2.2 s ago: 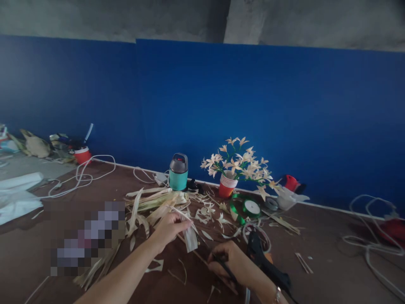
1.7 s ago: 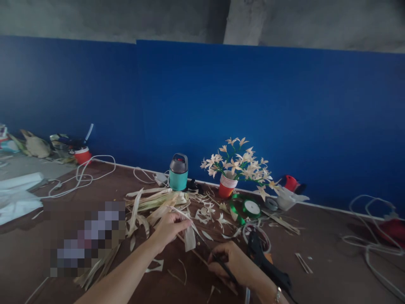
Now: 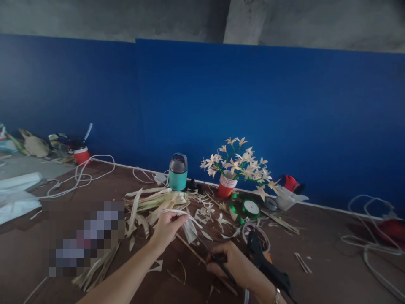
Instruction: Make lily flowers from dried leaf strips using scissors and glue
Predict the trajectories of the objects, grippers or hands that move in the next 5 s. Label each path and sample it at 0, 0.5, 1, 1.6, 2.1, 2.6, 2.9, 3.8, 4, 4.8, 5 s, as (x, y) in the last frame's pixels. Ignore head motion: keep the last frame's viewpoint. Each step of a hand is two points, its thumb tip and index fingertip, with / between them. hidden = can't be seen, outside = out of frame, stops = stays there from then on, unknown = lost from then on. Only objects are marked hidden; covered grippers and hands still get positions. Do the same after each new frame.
pale dried leaf strip: (189, 226) (189, 226) (190, 225) (192, 227) (193, 228) (193, 229) (193, 229) (186, 232) (186, 235) (187, 235) (186, 227)
left hand: (189, 215)/(191, 218) (189, 215)/(190, 219) (188, 214)/(188, 225) (190, 216)/(190, 223) (191, 219)/(192, 224) (191, 219)/(191, 222) (191, 219)/(190, 222) (192, 220)/(189, 223) (192, 223)/(191, 225) (193, 222)/(190, 227) (189, 215)/(189, 221)
right hand: (209, 269)/(207, 270) (206, 268)/(206, 266) (207, 267)/(207, 268) (204, 264)/(205, 265) (202, 264)/(203, 263) (199, 264)/(201, 262) (198, 263)/(202, 263) (209, 267)/(208, 269) (209, 269)/(209, 270) (209, 269)/(210, 270) (209, 265)/(209, 264)

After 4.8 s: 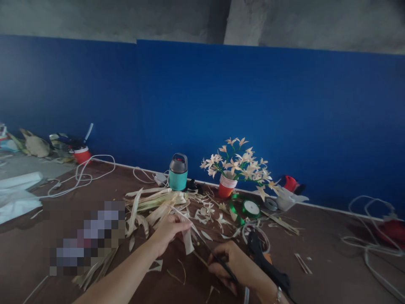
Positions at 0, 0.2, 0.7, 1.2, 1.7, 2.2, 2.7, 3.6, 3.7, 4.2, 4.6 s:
black-handled scissors: (216, 258) (216, 254) (217, 255) (225, 232) (229, 232) (211, 252) (208, 256) stops
pale dried leaf strip: (187, 235) (186, 227) (188, 229) (196, 252) (195, 250) (183, 218) (187, 224) stops
left hand: (193, 222)/(190, 227) (189, 215)/(189, 221) (191, 216)/(191, 223) (205, 243)/(204, 250) (203, 238)/(202, 246) (181, 208)/(179, 222) (186, 213)/(184, 227) (185, 215)/(187, 221) stops
right hand: (209, 269)/(209, 270) (208, 265)/(209, 265) (209, 265)/(209, 265) (215, 237)/(216, 228) (214, 235)/(218, 227) (200, 258)/(202, 256) (197, 263)/(200, 263) stops

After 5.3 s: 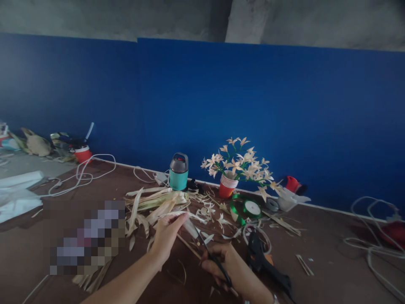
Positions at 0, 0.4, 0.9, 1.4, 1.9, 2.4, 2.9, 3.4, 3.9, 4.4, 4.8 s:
pale dried leaf strip: (189, 224) (189, 226) (189, 227) (189, 231) (188, 232) (188, 233) (188, 235) (191, 235) (188, 223) stops
left hand: (188, 213)/(187, 223) (189, 214)/(189, 224) (190, 215)/(189, 226) (193, 219)/(193, 225) (193, 220)/(194, 225) (194, 221)/(194, 227) (194, 224)/(195, 228) (195, 223)/(194, 229) (188, 213)/(184, 222) (191, 215)/(185, 226) (191, 215)/(185, 226)
right hand: (199, 264)/(203, 264) (200, 265)/(203, 265) (203, 269)/(203, 265) (204, 271)/(204, 266) (206, 273)/(205, 269) stops

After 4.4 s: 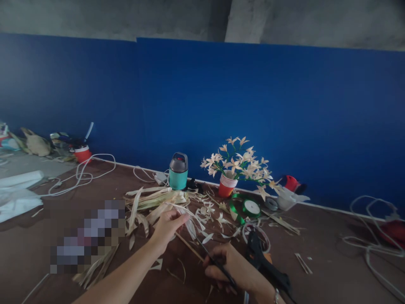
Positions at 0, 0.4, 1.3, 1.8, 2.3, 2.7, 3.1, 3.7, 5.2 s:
right hand: (206, 273)/(205, 269) (206, 272)/(205, 269) (205, 268)/(205, 264) (205, 269)/(205, 264) (204, 269)/(204, 263) (205, 268)/(205, 263) (206, 269)/(205, 265) (206, 266)/(206, 265) (204, 263)/(206, 261)

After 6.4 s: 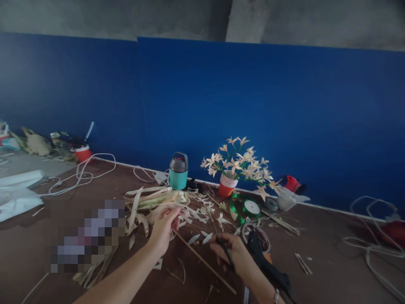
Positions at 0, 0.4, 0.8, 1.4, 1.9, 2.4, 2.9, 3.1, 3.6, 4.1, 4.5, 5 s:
black-handled scissors: (223, 246) (233, 230) (233, 229) (226, 233) (222, 235) (225, 234) (227, 233) (228, 233) (229, 233) (231, 232) (218, 246) (213, 252)
pale dried leaf strip: (181, 215) (181, 214) (180, 214) (195, 228) (205, 243) (205, 241) (204, 238) (205, 238) (206, 238) (206, 237) (195, 214) (200, 221)
left hand: (183, 208)/(184, 214) (179, 206)/(178, 212) (178, 206)/(175, 217) (197, 229)/(190, 235) (204, 250)/(200, 254) (206, 238)/(200, 247) (204, 233)/(200, 240) (204, 233)/(201, 240) (205, 235)/(199, 241) (208, 245)/(204, 249) (195, 220)/(192, 228) (199, 224)/(198, 231)
right hand: (208, 244)/(210, 245) (223, 226)/(223, 227) (223, 226)/(223, 227) (214, 236)/(215, 228) (208, 243)/(211, 232) (213, 238)/(215, 228) (215, 237)/(216, 227) (216, 235)/(217, 226) (217, 234)/(218, 227) (217, 234)/(220, 225) (204, 248)/(204, 241) (201, 257)/(200, 255)

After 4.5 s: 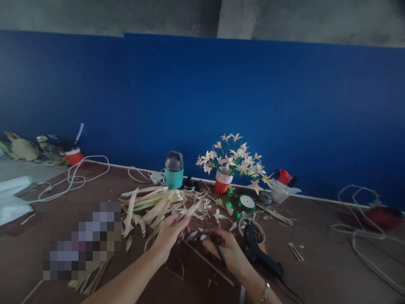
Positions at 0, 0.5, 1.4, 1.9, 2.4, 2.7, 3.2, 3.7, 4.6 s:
black-handled scissors: (215, 241) (210, 248) (208, 250) (209, 251) (208, 257) (208, 257) (216, 232) (214, 234) (220, 230)
pale dried leaf strip: (191, 212) (197, 218) (196, 221) (195, 223) (194, 222) (194, 219) (197, 221) (202, 231) (205, 242)
left hand: (192, 217)/(189, 225) (196, 221)/(195, 228) (194, 226)/(190, 230) (192, 218)/(191, 223) (194, 226)/(189, 230) (193, 223)/(189, 229) (195, 225)/(193, 229) (207, 237)/(201, 241) (207, 244)/(197, 245)
right hand: (201, 244)/(202, 237) (198, 253)/(198, 251) (199, 255)/(197, 254) (202, 256)/(199, 257) (204, 264)/(200, 267) (204, 264)/(201, 267) (204, 240)/(206, 228) (203, 245)/(206, 230) (209, 236)/(211, 226)

